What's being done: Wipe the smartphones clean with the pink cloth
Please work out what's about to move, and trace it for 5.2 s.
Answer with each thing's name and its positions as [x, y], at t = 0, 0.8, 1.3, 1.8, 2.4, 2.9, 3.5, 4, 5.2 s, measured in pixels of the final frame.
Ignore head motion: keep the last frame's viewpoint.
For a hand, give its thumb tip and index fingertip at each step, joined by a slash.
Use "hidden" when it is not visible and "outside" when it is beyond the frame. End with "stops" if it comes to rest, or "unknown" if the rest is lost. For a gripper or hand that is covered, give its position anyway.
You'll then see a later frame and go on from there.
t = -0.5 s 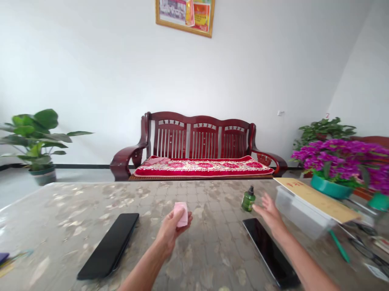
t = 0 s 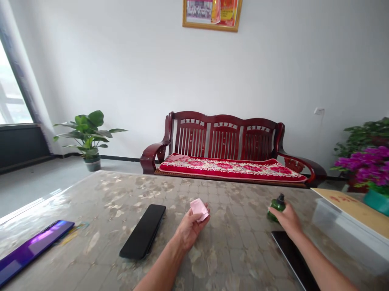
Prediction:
pink cloth: [199, 209] [199, 216] [203, 217] [204, 217] [206, 219] [203, 219] [198, 218] [192, 221] [201, 222]
green spray bottle: [276, 209] [221, 231] [220, 236] [220, 237] [219, 237] [218, 236] [219, 235] [239, 215] [297, 215]
left hand: [203, 213]/[201, 204] [200, 205]/[201, 200] [199, 204]/[203, 199] [197, 204]/[200, 197] [197, 206]/[202, 199] [195, 206]/[197, 198] [190, 207]/[193, 199] [190, 213]/[192, 203] [195, 210]/[201, 204]
right hand: [268, 204]/[272, 200] [214, 239]/[218, 221] [227, 206]/[218, 212] [223, 208]/[214, 216] [222, 209]/[220, 216] [222, 210]/[218, 215] [225, 214]/[218, 212] [232, 213]/[238, 199] [218, 221]/[219, 210]

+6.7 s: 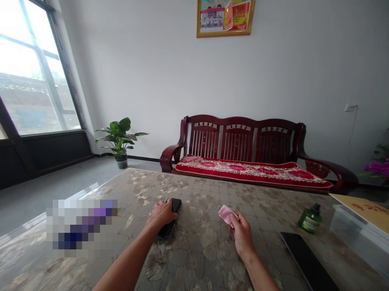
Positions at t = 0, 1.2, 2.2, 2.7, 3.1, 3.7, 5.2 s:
pink cloth: [227, 215] [237, 214] [240, 215] [228, 217] [223, 224] [221, 223] [223, 218]
black smartphone: [169, 217] [208, 227] [216, 239] [219, 240] [219, 240] [219, 240] [220, 237]
left hand: [174, 215]/[171, 201] [214, 229]/[210, 211] [211, 246]/[213, 227] [214, 272]/[217, 236] [213, 271]/[219, 238] [214, 272]/[219, 237] [219, 264]/[219, 239]
right hand: [231, 214]/[230, 212] [237, 214]/[237, 213] [240, 214]/[241, 215] [228, 218]/[224, 213] [227, 231]/[217, 222] [223, 229]/[214, 221] [226, 224]/[216, 216]

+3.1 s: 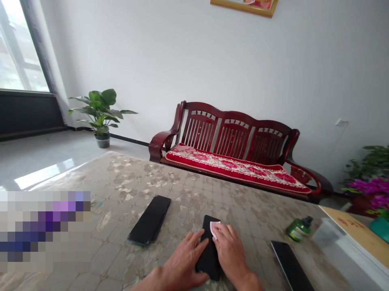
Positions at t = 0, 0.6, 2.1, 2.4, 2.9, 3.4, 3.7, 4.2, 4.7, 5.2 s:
pink cloth: [215, 229] [213, 228] [216, 222] [217, 229] [216, 228] [217, 229] [216, 218] [213, 216] [208, 216] [210, 216]
black smartphone: [209, 247] [209, 246] [211, 243] stops
left hand: [201, 282]/[209, 243] [201, 282]/[209, 243] [207, 274]/[209, 244] [208, 273]/[209, 243] [205, 269]/[209, 241] stops
right hand: [219, 237]/[209, 226] [215, 234]/[205, 225] [219, 229]/[208, 219] [220, 234]/[210, 224] [220, 233]/[210, 225] [221, 236]/[210, 227] [220, 226]/[210, 218] [216, 223]/[207, 216] stops

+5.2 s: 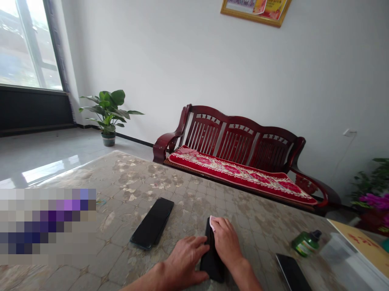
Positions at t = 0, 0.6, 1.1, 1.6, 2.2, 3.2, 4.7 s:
pink cloth: [213, 222] [218, 225] [215, 224] [211, 226] [216, 224] [215, 255] [230, 234]
left hand: [205, 279]/[209, 253] [204, 280]/[210, 252] [205, 281]/[210, 251] [205, 280]/[209, 253] [205, 279]/[209, 254] [203, 269]/[208, 252] [202, 281]/[206, 240]
right hand: [216, 229]/[207, 223] [222, 232]/[213, 225] [220, 231]/[210, 222] [215, 232]/[207, 226] [219, 231]/[209, 224] [220, 262]/[211, 260] [232, 239]/[227, 229]

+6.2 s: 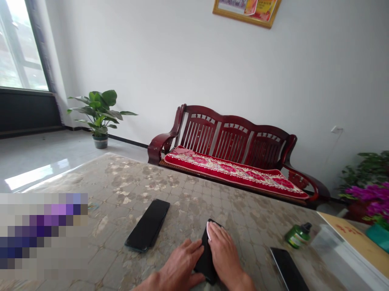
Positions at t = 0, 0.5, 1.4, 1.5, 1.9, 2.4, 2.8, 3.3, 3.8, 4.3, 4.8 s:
pink cloth: [210, 230] [207, 237] [215, 244] [215, 244] [216, 241] [215, 234] [213, 228] [209, 229] [205, 234] [211, 235] [215, 238]
left hand: [202, 281]/[206, 260] [201, 278]/[207, 257] [201, 275]/[205, 254] [201, 274]/[205, 254] [201, 273]/[205, 254] [202, 274]/[205, 256] [201, 274]/[205, 257] [198, 275]/[202, 260] [197, 273]/[200, 261] stops
right hand: [214, 241]/[206, 225] [211, 246]/[204, 230] [220, 257]/[211, 237] [221, 256]/[211, 236] [220, 254]/[212, 235] [218, 247]/[211, 230] [216, 239]/[209, 224] [213, 241]/[205, 226] [209, 243]/[201, 229] [216, 245]/[207, 230] [220, 249]/[211, 232]

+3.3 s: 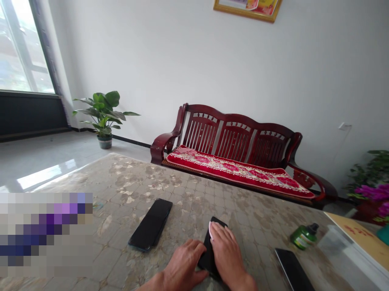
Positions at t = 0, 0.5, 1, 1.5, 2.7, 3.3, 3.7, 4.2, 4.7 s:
pink cloth: [212, 229] [208, 233] [214, 235] [218, 237] [239, 234] [239, 236] [238, 236] [237, 235] [212, 238]
black smartphone: [213, 247] [214, 246] [213, 247] [213, 246] [211, 236] [202, 225] [201, 230] [208, 235] [208, 235]
left hand: [202, 274]/[205, 259] [201, 272]/[203, 260] [201, 272]/[203, 259] [200, 271]/[203, 258] [208, 263]/[210, 239] [192, 230]/[193, 228] [187, 248]/[192, 230] [186, 258]/[199, 240] [196, 260]/[205, 241]
right hand: [216, 240]/[208, 225] [212, 242]/[204, 229] [219, 245]/[210, 230] [223, 248]/[214, 231] [249, 233]/[239, 228] [247, 234]/[239, 229] [246, 234]/[237, 229] [245, 233]/[236, 228] [215, 247]/[207, 231]

